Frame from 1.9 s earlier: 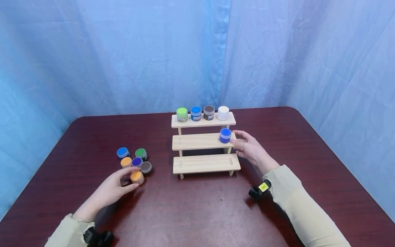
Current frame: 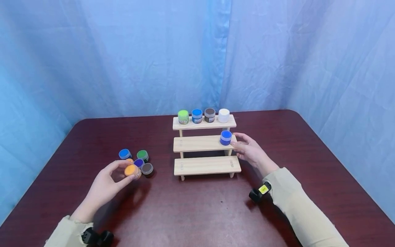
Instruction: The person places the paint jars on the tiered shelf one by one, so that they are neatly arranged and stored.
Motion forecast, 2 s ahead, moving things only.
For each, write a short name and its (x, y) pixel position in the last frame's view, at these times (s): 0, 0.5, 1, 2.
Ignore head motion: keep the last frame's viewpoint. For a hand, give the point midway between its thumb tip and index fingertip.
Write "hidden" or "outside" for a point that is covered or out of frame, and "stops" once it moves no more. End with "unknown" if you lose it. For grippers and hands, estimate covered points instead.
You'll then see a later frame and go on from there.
pale orange paint jar: (133, 172) (132, 166) (144, 159) (170, 143)
left hand: (138, 169) (138, 163) (149, 156) (174, 140)

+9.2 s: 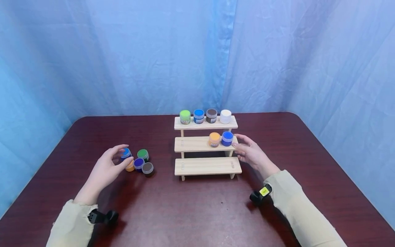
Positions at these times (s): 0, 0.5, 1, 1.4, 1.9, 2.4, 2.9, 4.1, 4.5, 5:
bright orange paint jar: (130, 167) (130, 167) (130, 167) (130, 167) (129, 164) (129, 164) (128, 164) (121, 158) (120, 157) (123, 153)
left hand: (135, 151) (133, 156) (134, 159) (135, 160) (136, 160) (135, 162) (136, 161) (126, 155) (125, 153) (128, 150)

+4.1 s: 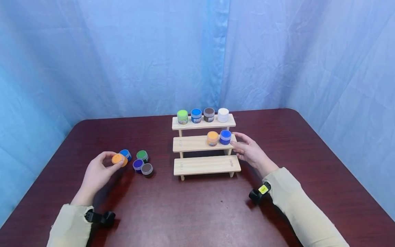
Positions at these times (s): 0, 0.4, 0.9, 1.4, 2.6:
bright orange paint jar: (120, 160) (118, 158) (121, 155) (128, 150) (165, 138)
left hand: (125, 157) (124, 155) (127, 152) (134, 146) (170, 137)

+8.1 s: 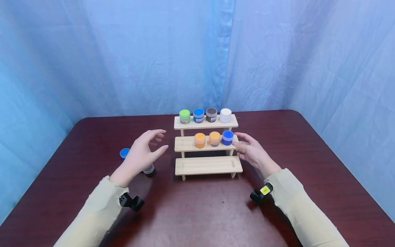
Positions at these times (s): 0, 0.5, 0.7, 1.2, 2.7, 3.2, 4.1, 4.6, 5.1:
left hand: (171, 139) (152, 144) (145, 146) (130, 147) (130, 151) (132, 151) (132, 151) (130, 149) (129, 145)

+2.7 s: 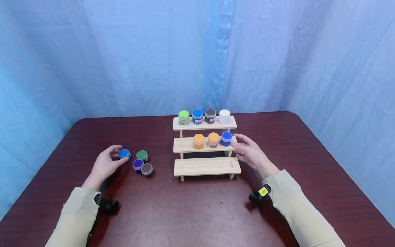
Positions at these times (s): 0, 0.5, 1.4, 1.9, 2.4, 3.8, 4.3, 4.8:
sky blue paint jar: (125, 155) (125, 155) (125, 154) (124, 153) (123, 150) (143, 134) (154, 131) (165, 130)
left hand: (129, 152) (131, 152) (130, 151) (129, 149) (128, 145) (148, 131) (159, 128) (170, 128)

